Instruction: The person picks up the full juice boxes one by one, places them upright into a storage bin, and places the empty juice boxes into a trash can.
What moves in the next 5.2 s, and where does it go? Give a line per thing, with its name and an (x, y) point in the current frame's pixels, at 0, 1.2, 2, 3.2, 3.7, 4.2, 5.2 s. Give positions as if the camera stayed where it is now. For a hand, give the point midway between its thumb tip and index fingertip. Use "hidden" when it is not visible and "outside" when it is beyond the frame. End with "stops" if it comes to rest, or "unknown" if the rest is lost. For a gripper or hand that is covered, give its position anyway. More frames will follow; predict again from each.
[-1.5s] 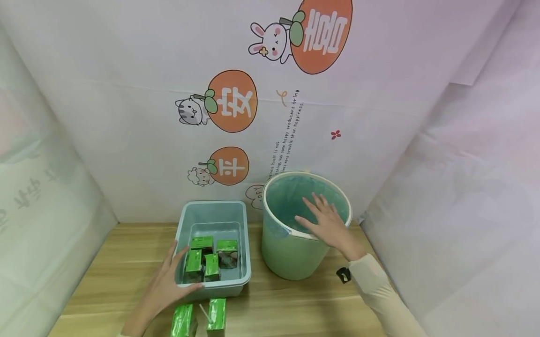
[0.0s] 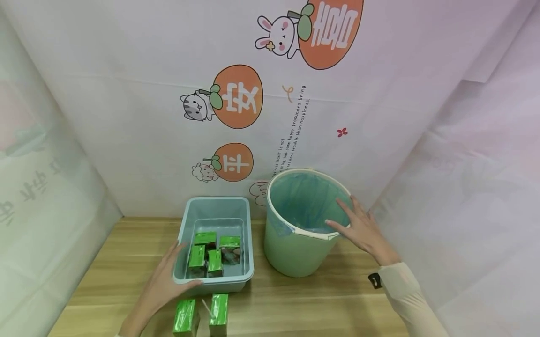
green juice box: (186, 318) (186, 318) (186, 320) (178, 315) (199, 272) (262, 210) hidden
left hand: (199, 261) (201, 319) (199, 313) (191, 314) (209, 261) (272, 200) (311, 177)

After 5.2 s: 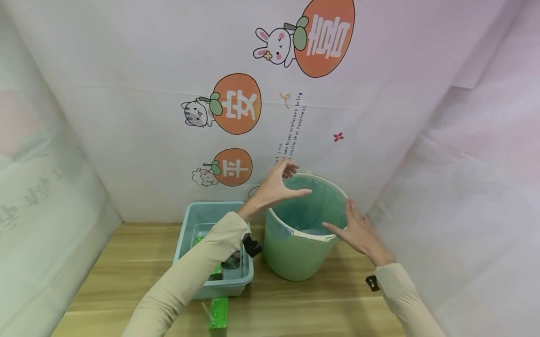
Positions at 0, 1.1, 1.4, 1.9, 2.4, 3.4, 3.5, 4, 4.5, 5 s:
green juice box with straw: (219, 317) (219, 317) (219, 317) (219, 317) (219, 315) (219, 314) (219, 314) (218, 314) (219, 310) (221, 301)
left hand: (309, 180) (255, 248) (247, 269) (234, 304) (231, 314) (224, 313) (225, 312) (222, 313) (224, 306) (227, 295)

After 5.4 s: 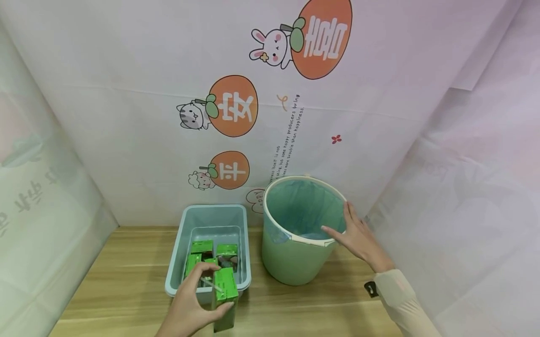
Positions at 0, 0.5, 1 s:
green juice box with straw: (225, 295) (241, 262) (266, 226)
left hand: (232, 285) (247, 251) (271, 217)

